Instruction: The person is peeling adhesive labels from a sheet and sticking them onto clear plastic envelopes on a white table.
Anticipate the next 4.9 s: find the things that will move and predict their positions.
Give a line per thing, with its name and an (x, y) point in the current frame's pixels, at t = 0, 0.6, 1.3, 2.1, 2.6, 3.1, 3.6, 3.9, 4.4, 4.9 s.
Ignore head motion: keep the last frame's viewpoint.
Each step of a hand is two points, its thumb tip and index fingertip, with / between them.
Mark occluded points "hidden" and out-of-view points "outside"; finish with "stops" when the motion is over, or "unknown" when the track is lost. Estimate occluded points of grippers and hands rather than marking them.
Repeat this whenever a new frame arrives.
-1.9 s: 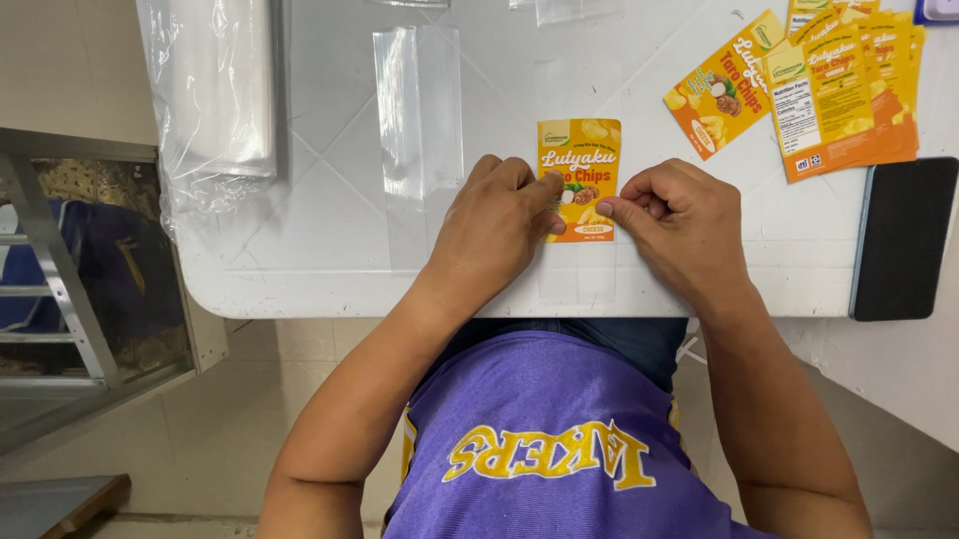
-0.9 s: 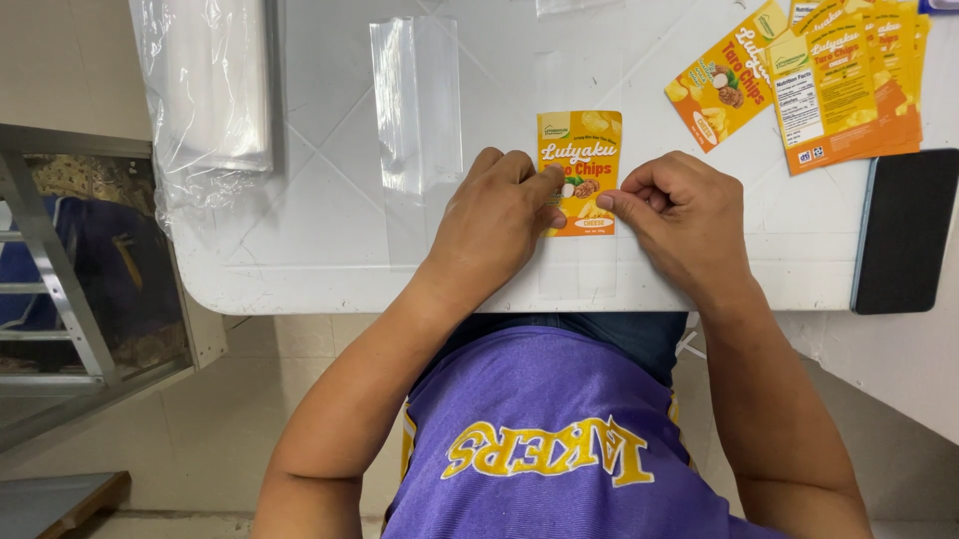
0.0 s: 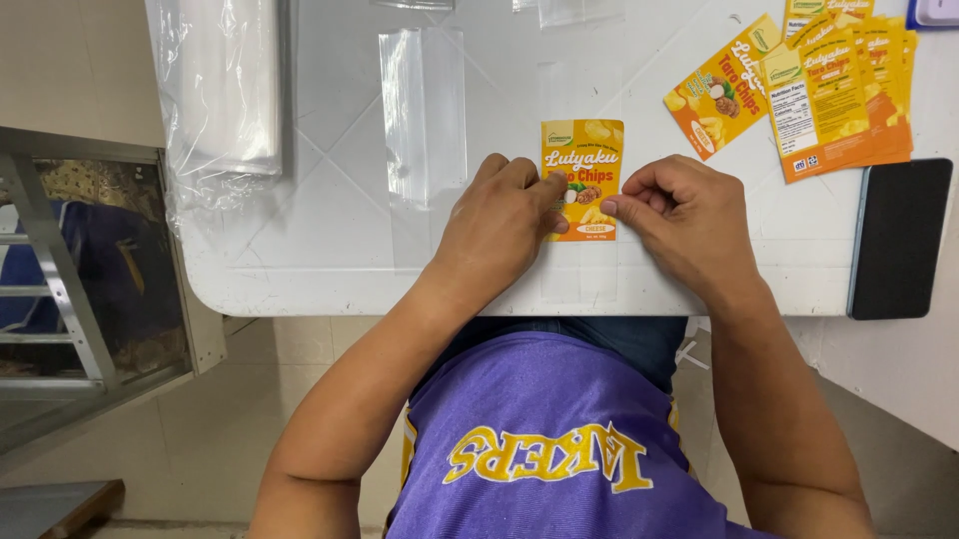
yellow taro chips label on clear bag: (581, 180) (580, 179) (596, 153) (588, 166) (578, 197) (581, 199) (595, 200) (618, 217) outside outside
white label backing paper: hidden hidden (614, 189) (585, 206) (557, 355) hidden hidden hidden hidden hidden
left hand: (561, 218)/(560, 186) (562, 215)/(559, 182) (597, 176)/(541, 83) (572, 214)/(541, 127) (536, 360)/(513, 342) (682, 416)/(687, 404) (623, 351)/(607, 230) (550, 277)/(590, 239) outside (473, 255)/(441, 172)
right hand: (607, 201)/(627, 195) (602, 127)/(649, 132) (601, 152)/(591, 133) (600, 156)/(589, 143) (542, 239)/(594, 149) (562, 232)/(581, 171) (624, 199)/(612, 181) (687, 174)/(672, 159) (676, 181)/(665, 161) (664, 170)/(705, 130)

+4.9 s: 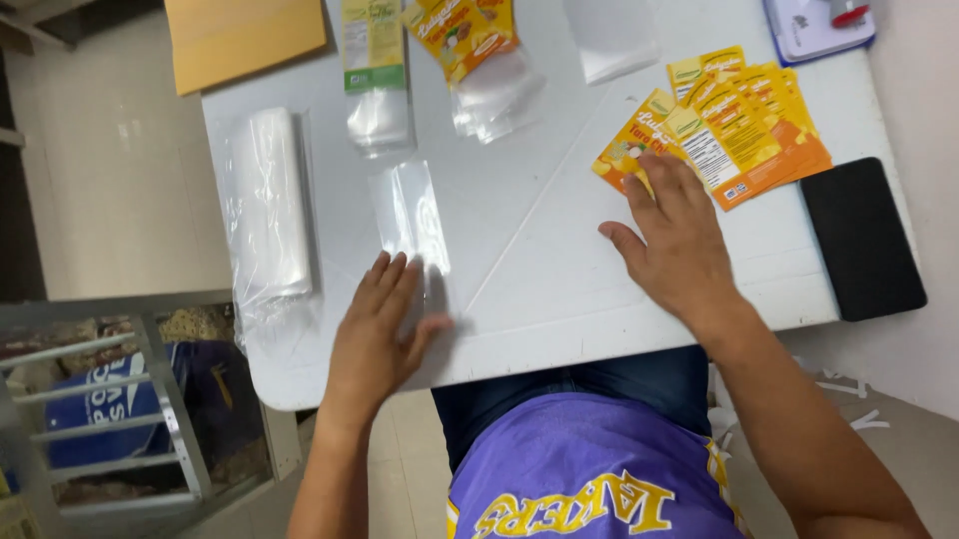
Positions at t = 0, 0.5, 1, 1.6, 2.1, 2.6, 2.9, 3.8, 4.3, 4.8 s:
yellow taro chips front label: (635, 147) (585, 301) (622, 268) (546, 318) (528, 308) (528, 308) (526, 305) (524, 290) (524, 288) (525, 272)
clear plastic bag: (412, 240) (454, 283) (520, 265) (486, 257) stops
left hand: (459, 321)/(421, 260) (490, 363)/(477, 331) (572, 381)/(532, 306) (530, 322)/(520, 321) (537, 314)/(510, 320) (539, 314)/(513, 319) (539, 309)/(512, 313) (536, 285)/(505, 306) (537, 293)/(508, 307) (536, 285)/(506, 281)
right hand: (600, 221)/(623, 183) (586, 374)/(571, 345) (650, 326)/(649, 314) (579, 307)/(580, 272) (574, 308)/(583, 273) (570, 307)/(582, 272) (568, 304)/(580, 274) (559, 285)/(575, 263) (565, 290)/(591, 266) (567, 281)/(588, 260)

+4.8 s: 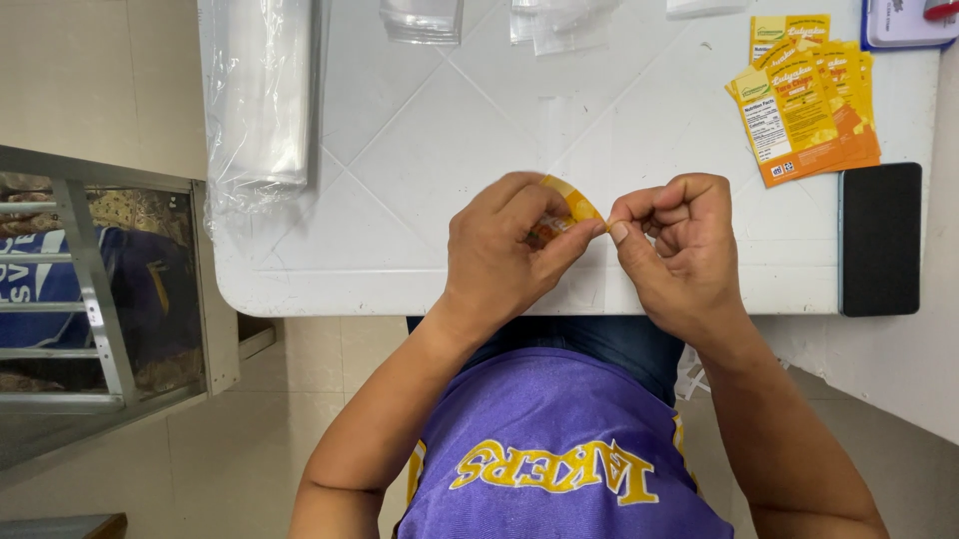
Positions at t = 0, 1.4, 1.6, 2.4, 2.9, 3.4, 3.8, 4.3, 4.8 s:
yellow taro chips front label: (563, 213) (567, 185) (588, 192) (595, 238) (577, 205) (575, 195) stops
left hand: (596, 222)/(561, 213) (597, 227)/(591, 238) (596, 237)/(595, 243) (599, 231)/(564, 182) (553, 196)/(535, 165) (566, 209)/(549, 205) (566, 222)/(556, 206) stops
right hand: (621, 226)/(656, 205) (614, 229)/(661, 225) (629, 217)/(673, 204) (600, 244)/(586, 255) (587, 216)/(611, 221) (599, 215)/(621, 217) stops

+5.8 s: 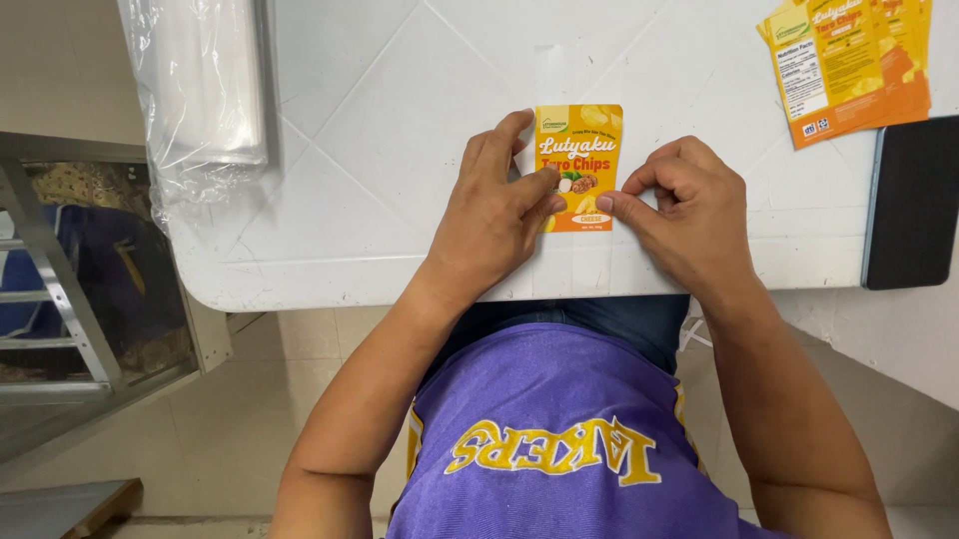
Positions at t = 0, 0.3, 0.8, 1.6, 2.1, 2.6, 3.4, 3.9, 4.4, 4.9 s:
yellow taro chips front label: (577, 168) (577, 168) (577, 168) (574, 169) (561, 174) (557, 188) (564, 183) outside outside outside
clear plastic bag: (572, 244) (572, 244) (572, 244) (572, 244) (565, 196) (561, 206) (566, 195) outside outside outside
white label backing paper: hidden hidden hidden hidden (551, 247) (636, 367) (735, 341) hidden hidden hidden
left hand: (560, 191)/(556, 173) (560, 190)/(555, 175) (559, 192)/(556, 174) (549, 180)/(550, 169) (511, 268)/(516, 246) (580, 360)/(592, 363) (593, 292)/(610, 227) outside outside outside
right hand: (604, 193)/(628, 193) (603, 193)/(627, 191) (598, 151)/(632, 137) (588, 124)/(578, 120) (582, 139)/(570, 131) (534, 234)/(567, 141) (747, 352)/(751, 327) (729, 356)/(701, 335) (664, 194)/(654, 170) outside

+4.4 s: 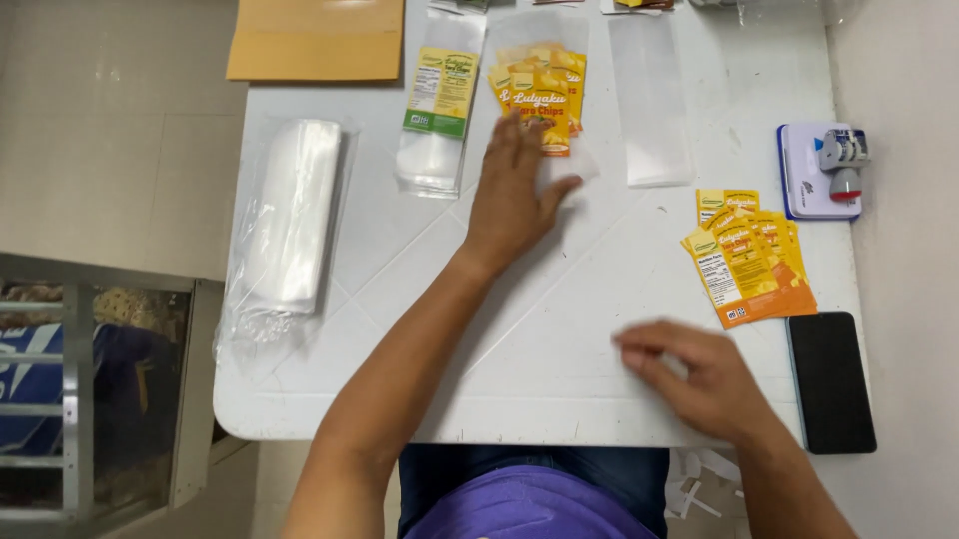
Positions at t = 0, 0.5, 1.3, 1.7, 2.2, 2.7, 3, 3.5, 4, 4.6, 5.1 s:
yellow taro chips front label: (539, 114) (542, 110) (541, 97) (528, 92) (543, 179) (576, 322) (576, 319) (576, 314) (567, 305) hidden hidden
clear plastic bag: (539, 117) (541, 107) (534, 104) (518, 98) (541, 188) hidden hidden hidden (567, 309) hidden hidden
stack of labeled clear bags: (542, 90) (538, 96) (542, 94) (530, 90) (546, 180) (569, 327) (576, 321) (589, 314) (566, 303) (490, 300) (448, 321)
clear bag with yellow nutrition label: hidden hidden hidden hidden hidden hidden hidden hidden hidden (496, 327) (444, 340)
left hand: (574, 182)/(532, 125) (548, 149)/(507, 106) (527, 179)/(536, 136) (535, 171)/(540, 145) (520, 230)/(475, 148) (470, 329)/(480, 263) (485, 322)/(507, 296) (483, 320)/(518, 287) (473, 297)/(456, 257) (496, 322)/(489, 297) (449, 341)/(440, 293)
right hand: (625, 358)/(617, 339) (542, 162)/(584, 127) (539, 143)/(556, 130) (532, 157)/(548, 133) (590, 250)/(582, 204) (649, 358)/(642, 306) (663, 347)/(641, 321) (669, 345)/(662, 283) (665, 326)/(651, 306) (517, 429)/(493, 406) (567, 378)/(572, 350)

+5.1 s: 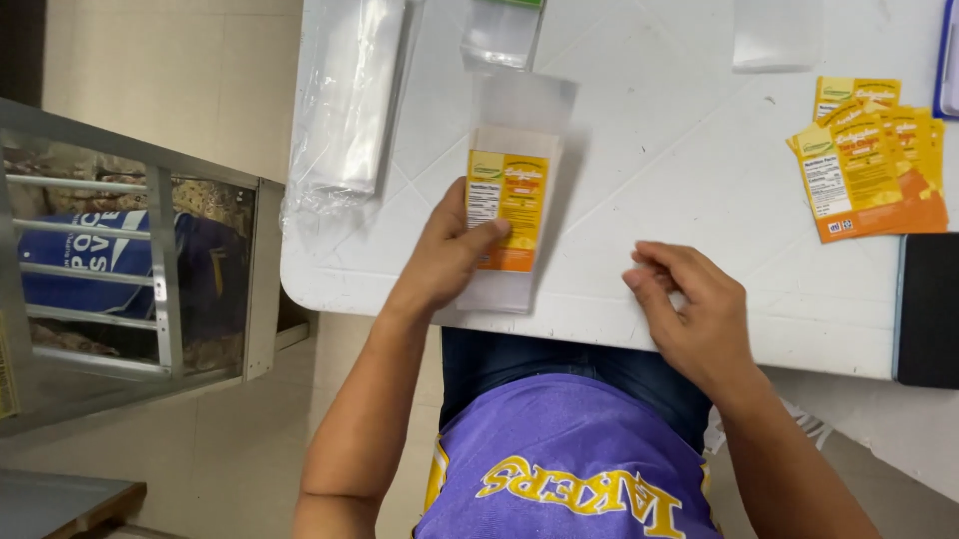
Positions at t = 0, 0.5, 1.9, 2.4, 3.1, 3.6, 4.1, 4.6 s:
stack of labeled clear bags: (506, 210) (538, 237) (494, 195) (485, 185) stops
clear bag with yellow nutrition label: (508, 207) (550, 223) (609, 20) (666, 48) stops
clear bag with white-backed label: hidden hidden hidden hidden (625, 219) (659, 225) (655, 226) (666, 209)
yellow nutrition facts label: (847, 180) (847, 180) (847, 180) (847, 180) (876, 162) (876, 164) (924, 161) (666, 262)
left hand: (506, 227)/(500, 180) (555, 253)/(543, 197) (494, 210)/(444, 151) (469, 204)/(431, 168) (599, 253)/(598, 241) (638, 266)/(627, 246) (636, 272)/(631, 251) (651, 259)/(647, 252)
right hand: (630, 273)/(638, 244) (580, 242)/(604, 217) (613, 100)/(633, 61) (887, 179)/(910, 155) (839, 192)/(898, 170) (835, 196)/(896, 149) (932, 172)/outside (685, 270)/(694, 256)

